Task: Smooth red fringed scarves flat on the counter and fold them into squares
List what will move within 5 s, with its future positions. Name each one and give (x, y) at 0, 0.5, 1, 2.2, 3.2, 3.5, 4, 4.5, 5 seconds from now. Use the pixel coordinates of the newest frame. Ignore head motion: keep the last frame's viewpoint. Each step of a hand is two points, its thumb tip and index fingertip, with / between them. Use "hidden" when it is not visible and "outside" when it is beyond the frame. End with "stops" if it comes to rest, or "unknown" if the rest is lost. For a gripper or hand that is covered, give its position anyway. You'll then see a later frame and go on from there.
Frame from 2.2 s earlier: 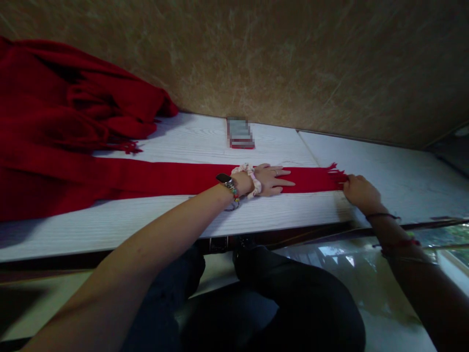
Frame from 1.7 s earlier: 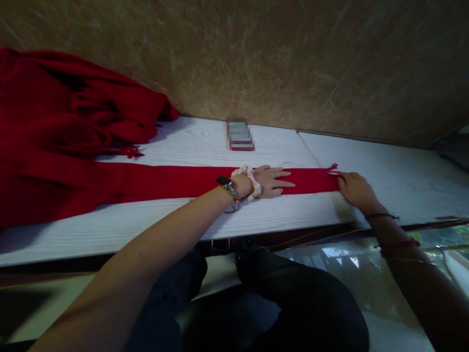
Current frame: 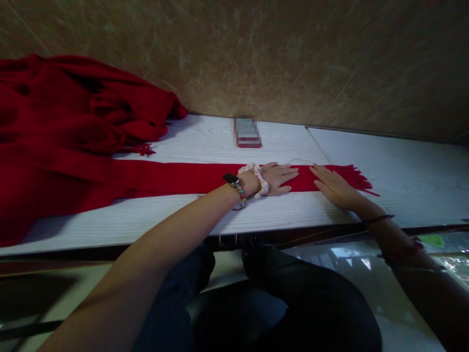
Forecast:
red fringed scarf: (186, 179) (187, 179) (187, 179) (188, 179) (189, 179) (188, 179) (189, 178) (180, 179) (169, 177)
left hand: (290, 189)/(297, 175) (293, 191)/(299, 180) (289, 192)/(300, 189) (290, 187)/(295, 173) (291, 189)/(287, 166) (290, 189)/(285, 165) (290, 189)/(285, 165) (264, 187)/(259, 164) (229, 185)/(228, 167)
right hand: (314, 183)/(306, 169) (328, 188)/(312, 180) (334, 193)/(320, 185) (309, 177)/(306, 164) (324, 172)/(326, 161) (303, 176)/(301, 162) (314, 167)/(314, 156) (297, 172)/(296, 162) (274, 173)/(270, 158)

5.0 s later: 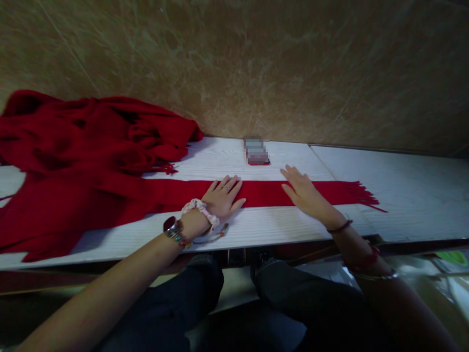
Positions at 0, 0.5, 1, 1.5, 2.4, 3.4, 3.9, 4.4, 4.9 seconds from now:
left hand: (243, 200)/(241, 183) (240, 205)/(251, 199) (227, 204)/(250, 194) (220, 202)/(248, 196) (242, 201)/(244, 184) (241, 202)/(235, 180) unknown
right hand: (284, 188)/(279, 174) (273, 206)/(263, 193) (281, 202)/(265, 197) (285, 202)/(264, 199) (266, 197)/(260, 183) (272, 193)/(266, 180) (309, 185)/(304, 174) (292, 205)/(283, 190) (253, 199)/(246, 185)

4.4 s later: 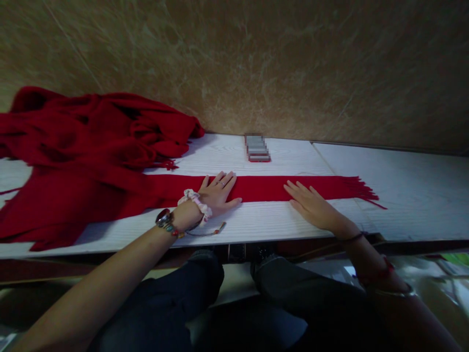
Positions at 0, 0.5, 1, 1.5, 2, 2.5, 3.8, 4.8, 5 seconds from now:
right hand: (292, 203)/(283, 188) (252, 196)/(246, 182) (324, 188)/(320, 178) (279, 190)/(273, 178) (342, 183)/(341, 176) (286, 193)/(280, 180) (272, 193)/(266, 180) (242, 194)/(238, 179) (244, 194)/(241, 180)

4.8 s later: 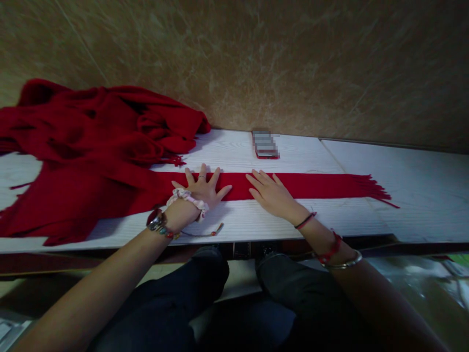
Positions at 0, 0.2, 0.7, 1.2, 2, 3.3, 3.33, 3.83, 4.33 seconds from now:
left hand: (231, 184)/(219, 170) (227, 185)/(214, 169) (234, 189)/(234, 175) (240, 187)/(243, 173) (247, 189)/(248, 173) (272, 189)/(271, 174) stops
right hand: (250, 191)/(246, 176) (253, 191)/(248, 176) (266, 188)/(258, 176) (266, 187)/(259, 174) (281, 189)/(274, 175) (341, 181)/(343, 173) (340, 180)/(342, 172) (302, 191)/(296, 177) (349, 187)/(348, 177)

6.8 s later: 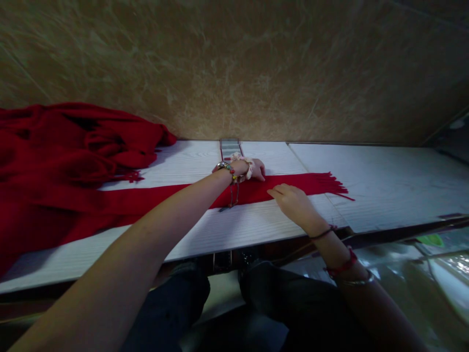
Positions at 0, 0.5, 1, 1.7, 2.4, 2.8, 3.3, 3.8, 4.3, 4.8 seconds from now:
red fringed scarf: (161, 196) (150, 196) (152, 194) (180, 196) (179, 191) (190, 192) (186, 194) (142, 179) (142, 191) (144, 191)
right hand: (276, 197)/(268, 194) (279, 192)/(272, 187) (278, 191)/(267, 178) (333, 187)/(324, 175) (334, 190)/(321, 179) (333, 190)/(319, 180) (332, 197)/(319, 192) (278, 195)/(270, 186) (275, 189)/(265, 182) (276, 194)/(263, 186)

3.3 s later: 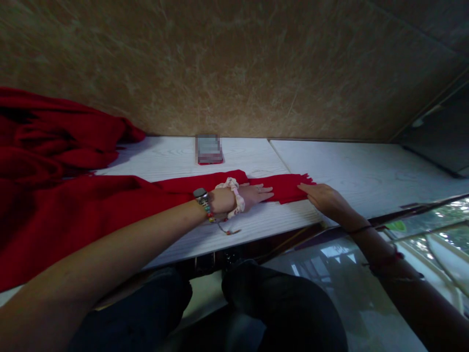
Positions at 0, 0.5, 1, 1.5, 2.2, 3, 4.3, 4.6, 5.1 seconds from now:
red fringed scarf: (154, 198) (92, 182) (95, 197) (97, 196) (94, 201) stops
left hand: (245, 203)/(270, 195) (195, 193)/(221, 184) (216, 189)/(232, 179) (217, 193)/(230, 184) (210, 195)/(228, 185) (228, 193)/(233, 178) (226, 195)/(220, 176) unknown
right hand: (309, 194)/(297, 189) (256, 194)/(249, 185) (253, 188)/(243, 181) (254, 193)/(241, 184) (255, 195)/(240, 186) (254, 201)/(244, 191) (250, 184)/(245, 174) (234, 184)/(228, 173) (237, 185)/(233, 171)

